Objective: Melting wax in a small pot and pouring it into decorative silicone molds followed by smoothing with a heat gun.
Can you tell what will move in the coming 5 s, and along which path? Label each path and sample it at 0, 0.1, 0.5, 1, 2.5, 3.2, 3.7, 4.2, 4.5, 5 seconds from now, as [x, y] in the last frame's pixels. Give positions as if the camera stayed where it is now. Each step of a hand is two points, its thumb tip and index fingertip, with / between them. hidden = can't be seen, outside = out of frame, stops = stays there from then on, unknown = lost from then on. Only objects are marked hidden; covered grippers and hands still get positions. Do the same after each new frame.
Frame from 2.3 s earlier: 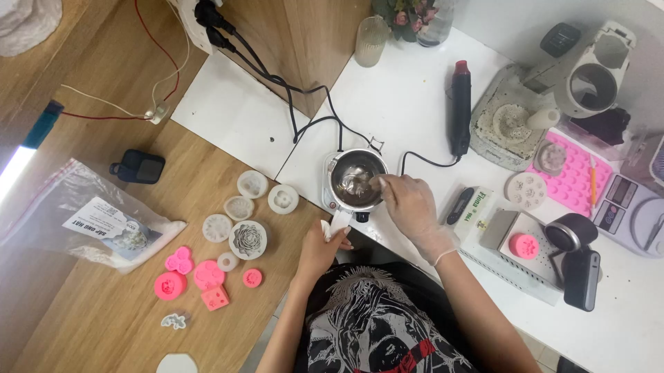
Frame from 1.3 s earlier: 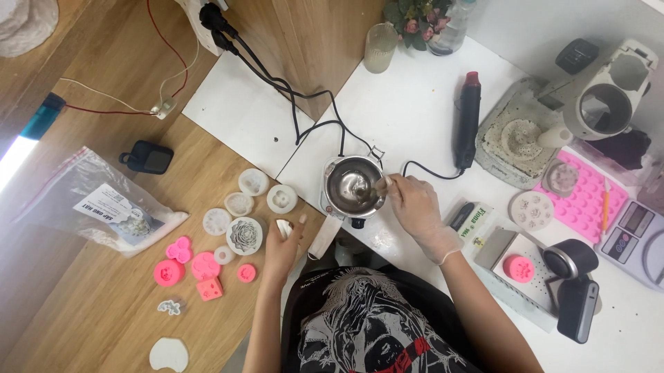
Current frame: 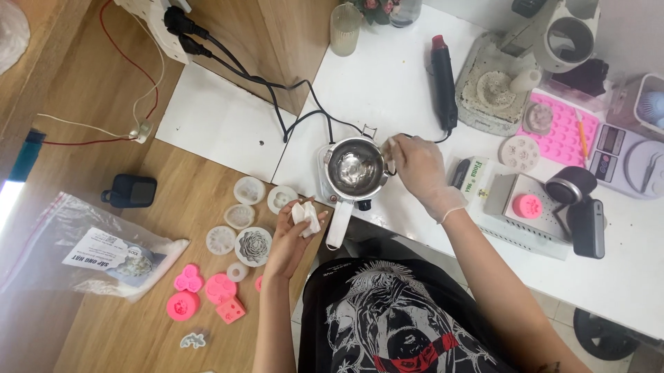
long gold spoon: [382, 157] [375, 158] [378, 161] [376, 156] [376, 151] [376, 160] [382, 158] [371, 162] [362, 162] [362, 162]
white tissue: [305, 217] [306, 214] [316, 209] [320, 210] [324, 208] [334, 207] [336, 221] [332, 219] stops
left hand: [306, 221]/[300, 201] [306, 217]/[301, 197] [307, 201]/[301, 202] [316, 207]/[322, 201] [335, 206]/[338, 209] [342, 199]/[347, 208] [344, 202]/[356, 215] [337, 203]/[346, 216] stops
right hand: [392, 141]/[389, 152] [384, 148]/[380, 156] [387, 153]/[387, 158] [386, 147]/[377, 157] [392, 141]/[385, 151] [388, 158]/[381, 160] [401, 143]/[395, 153] [391, 150]/[390, 146] [384, 205]/[366, 212] [366, 204]/[352, 205]

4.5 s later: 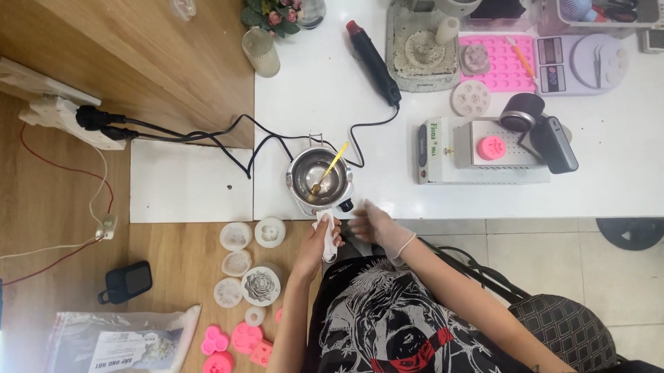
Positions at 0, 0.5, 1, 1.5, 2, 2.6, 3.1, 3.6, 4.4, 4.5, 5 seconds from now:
small steel melting pot with white handle: [319, 177] [321, 180] [322, 181] [321, 185] [336, 173] [454, 122] [478, 122] [484, 125] [496, 120] [499, 118] [505, 118]
long gold spoon: [330, 168] [330, 168] [330, 168] [330, 168] [330, 164] [410, 127] [429, 130] [442, 137] [455, 139] [459, 138] [457, 143]
white tissue: [328, 234] [325, 235] [326, 234] [324, 240] [334, 235] [438, 201] [447, 196] [449, 198] [454, 196] [455, 194] [459, 191]
black handheld fan: [544, 132] [544, 132] [544, 132] [544, 132] [568, 126] [658, 126] [606, 144] outside stops
round pink silicone mold: [491, 147] [491, 147] [491, 147] [491, 147] [491, 147] [491, 147] [491, 147] [491, 147] [491, 147] [499, 153] [515, 140]
square translucent mold: hidden hidden hidden hidden hidden [530, 154] [530, 154] [530, 154] [558, 142] [561, 146] [545, 152]
left hand: [325, 217]/[338, 223] [324, 217]/[336, 224] [322, 216]/[336, 224] [322, 220]/[337, 229] [335, 214]/[346, 227] [432, 179]/[443, 192] [456, 186]/[462, 200] [459, 191]/[464, 205] [466, 188]/[468, 206] [468, 187]/[468, 205] [471, 186]/[472, 204]
right hand: [369, 196]/[357, 210] [353, 201]/[342, 208] [352, 202]/[343, 208] [353, 207]/[342, 215] [569, 142]/[612, 121] [638, 146]/[634, 155] [585, 165]/[591, 173] [580, 133]/[582, 126] [510, 172]/[517, 129] [493, 172]/[500, 135] [510, 128]/[497, 115]

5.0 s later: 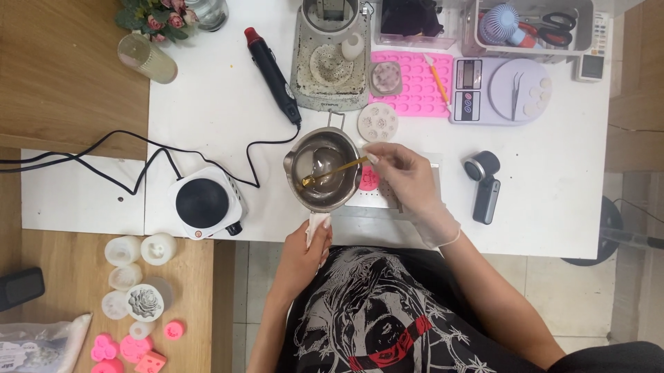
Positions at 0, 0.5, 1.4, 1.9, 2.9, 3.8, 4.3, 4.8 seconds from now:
small steel melting pot with white handle: [324, 170] [331, 169] [331, 169] [336, 170] [340, 171] [335, 169] [336, 168] [360, 150]
long gold spoon: [338, 169] [350, 163] [366, 140] [370, 142] [375, 143] [369, 146] [375, 147] [399, 135]
white tissue: [316, 226] [323, 225] [323, 224] [327, 224] [329, 225] [325, 224] [320, 226] [331, 206]
left hand: [327, 222]/[331, 239] [332, 223]/[336, 239] [330, 224]/[330, 235] [334, 225]/[332, 233] [337, 226]/[326, 235] [332, 224]/[332, 233] [328, 227]/[331, 239] [343, 206]/[336, 225]
right hand: [371, 165]/[368, 147] [377, 149]/[369, 145] [400, 131]/[386, 134] [406, 132]/[392, 135] [410, 134]/[394, 137] [404, 135]/[390, 137] [407, 130]/[395, 135] [445, 118]/[428, 123]

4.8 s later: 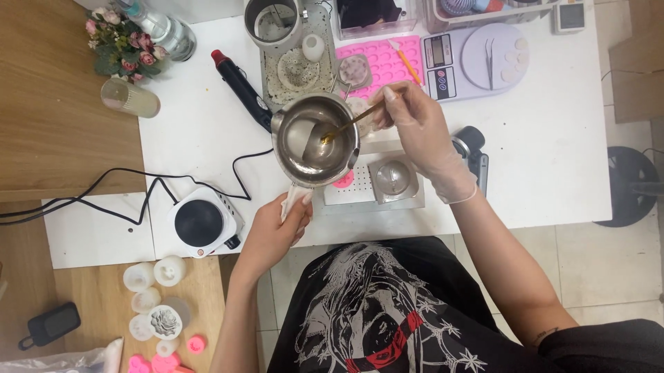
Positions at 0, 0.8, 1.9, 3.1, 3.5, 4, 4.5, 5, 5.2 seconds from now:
small steel melting pot with white handle: [315, 140] [346, 114] [289, 109] [277, 150] [277, 153] stops
long gold spoon: [355, 119] [382, 113] [340, 113] [355, 152] [353, 154] [352, 154] [345, 158] [340, 162] [341, 163]
white tissue: [296, 199] [316, 168] [277, 174] [271, 211] stops
left hand: [306, 197]/[305, 217] [327, 170]/[329, 187] [283, 170]/[291, 190] [282, 203]/[289, 222] [282, 207]/[292, 222] [283, 209]/[292, 225] stops
right hand: [387, 93]/[375, 102] [419, 84]/[408, 93] [379, 89]/[369, 97] [377, 141]/[373, 145] [374, 144]/[372, 146] [371, 144]/[370, 146] [362, 153]/[361, 154] [355, 164]/[354, 160] [353, 168]/[352, 163]

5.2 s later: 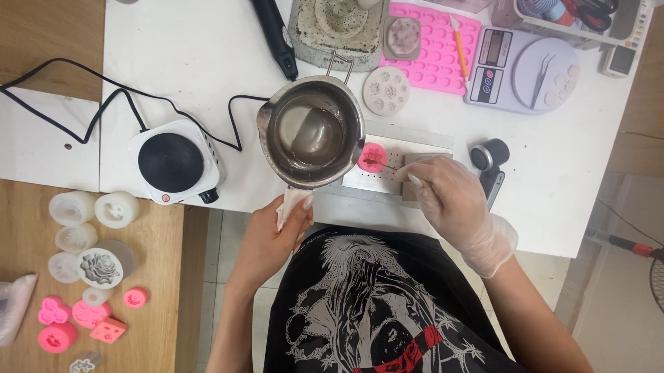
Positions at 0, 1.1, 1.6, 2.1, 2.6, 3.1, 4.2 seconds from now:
small steel melting pot with white handle: [312, 133] [319, 134] [339, 139] [349, 150] [355, 154] [355, 154] [379, 128]
long gold spoon: [396, 169] [404, 163] [423, 148] [421, 135] [422, 140] [423, 141] [453, 124]
white tissue: [294, 204] [297, 205] [313, 204] [321, 211] [325, 214] [324, 215] [323, 203]
left hand: [308, 202]/[307, 222] [310, 203]/[313, 217] [322, 207]/[321, 214] [326, 216]/[318, 221] [334, 221]/[318, 221] [333, 221]/[320, 221] [346, 201]/[331, 227]
right hand: [409, 179]/[411, 173] [422, 171]/[421, 167] [484, 152]/[466, 150] [467, 143]/[449, 140] [466, 147]/[450, 143] [465, 148]/[450, 143] [513, 119]/[487, 116]

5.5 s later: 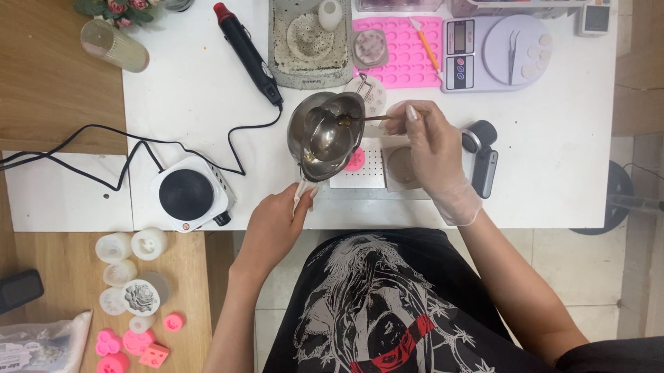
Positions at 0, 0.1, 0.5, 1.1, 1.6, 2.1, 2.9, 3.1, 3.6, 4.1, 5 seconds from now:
small steel melting pot with white handle: [326, 135] [326, 136] [328, 136] [329, 138] [329, 137] [318, 134] [388, 136] [400, 145] [398, 147] [401, 146] [396, 138]
long gold spoon: [376, 118] [375, 118] [375, 119] [374, 122] [375, 121] [371, 120] [432, 126] [442, 133] [448, 132] stops
white tissue: [304, 192] [305, 192] [306, 192] [306, 194] [307, 193] [295, 192] [349, 192] [363, 195] [364, 194] [364, 190] [364, 187]
left hand: [309, 194]/[303, 206] [309, 196]/[304, 205] [312, 196]/[307, 202] [312, 197]/[304, 204] [312, 197]/[300, 202] [305, 194]/[299, 208] [362, 197]/[355, 209] [374, 200]/[363, 210] [373, 201]/[356, 208] [372, 200]/[359, 202] [373, 195]/[359, 197]
right hand: [409, 113]/[396, 113] [408, 113]/[396, 113] [408, 115]/[396, 114] [407, 117]/[395, 116] [407, 119]/[396, 116] [403, 115]/[390, 113] [474, 118]/[457, 117] [486, 128]/[466, 127] stops

